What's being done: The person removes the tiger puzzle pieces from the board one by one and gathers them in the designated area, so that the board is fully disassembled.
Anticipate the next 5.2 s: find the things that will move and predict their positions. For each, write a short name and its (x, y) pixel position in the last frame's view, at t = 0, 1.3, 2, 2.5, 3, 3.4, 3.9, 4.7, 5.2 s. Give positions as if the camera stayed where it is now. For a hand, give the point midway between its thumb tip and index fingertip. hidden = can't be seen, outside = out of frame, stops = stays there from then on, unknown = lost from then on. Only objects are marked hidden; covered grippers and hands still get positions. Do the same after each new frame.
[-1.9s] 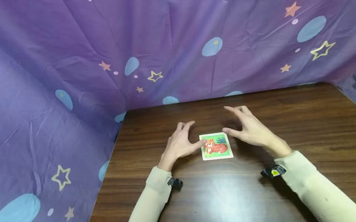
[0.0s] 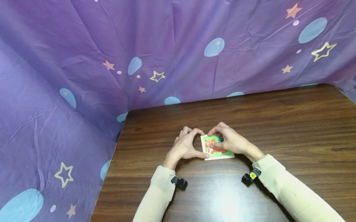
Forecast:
green corner puzzle piece with orange patch: (207, 140) (208, 138) (212, 131) (244, 115) (262, 118) (262, 126) (265, 128) stops
right hand: (214, 141) (214, 138) (219, 130) (251, 114) (267, 117) (268, 124) (269, 127) (270, 127) (271, 120)

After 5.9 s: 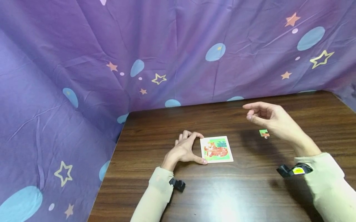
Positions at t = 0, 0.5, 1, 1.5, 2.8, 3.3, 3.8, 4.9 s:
right hand: (249, 112) (229, 120) (221, 134) (217, 144) (215, 150) (214, 150) (213, 150) (216, 147)

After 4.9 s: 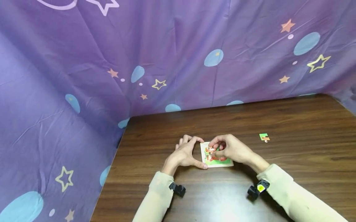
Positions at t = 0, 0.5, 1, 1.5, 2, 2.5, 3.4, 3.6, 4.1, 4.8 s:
orange and white edge puzzle piece: (210, 150) (222, 133) (247, 118) (266, 127) (271, 142) (270, 149) stops
right hand: (215, 150) (227, 134) (252, 119) (271, 127) (275, 141) (274, 147) stops

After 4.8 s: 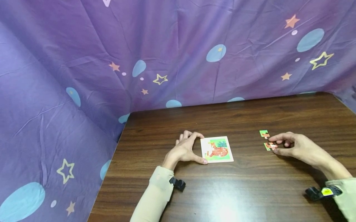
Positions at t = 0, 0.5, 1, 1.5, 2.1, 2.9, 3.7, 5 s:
right hand: (273, 143) (274, 139) (259, 123) (237, 122) (219, 136) (217, 149) (215, 155) (215, 155)

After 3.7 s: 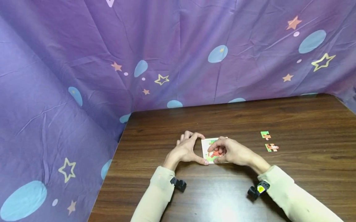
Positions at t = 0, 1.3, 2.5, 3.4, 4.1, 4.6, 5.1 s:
green corner puzzle piece with white and orange patch: (211, 158) (211, 156) (214, 147) (260, 128) (280, 144) (280, 161) (279, 161)
right hand: (216, 156) (215, 155) (220, 147) (264, 128) (283, 143) (283, 158) (282, 160)

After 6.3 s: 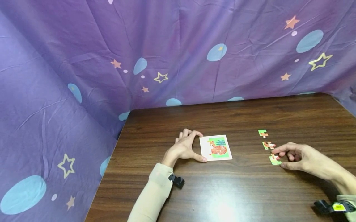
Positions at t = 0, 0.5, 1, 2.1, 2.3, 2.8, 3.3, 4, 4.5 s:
right hand: (279, 158) (280, 153) (274, 124) (233, 114) (228, 116) (218, 127) (217, 130) (214, 139) (213, 141)

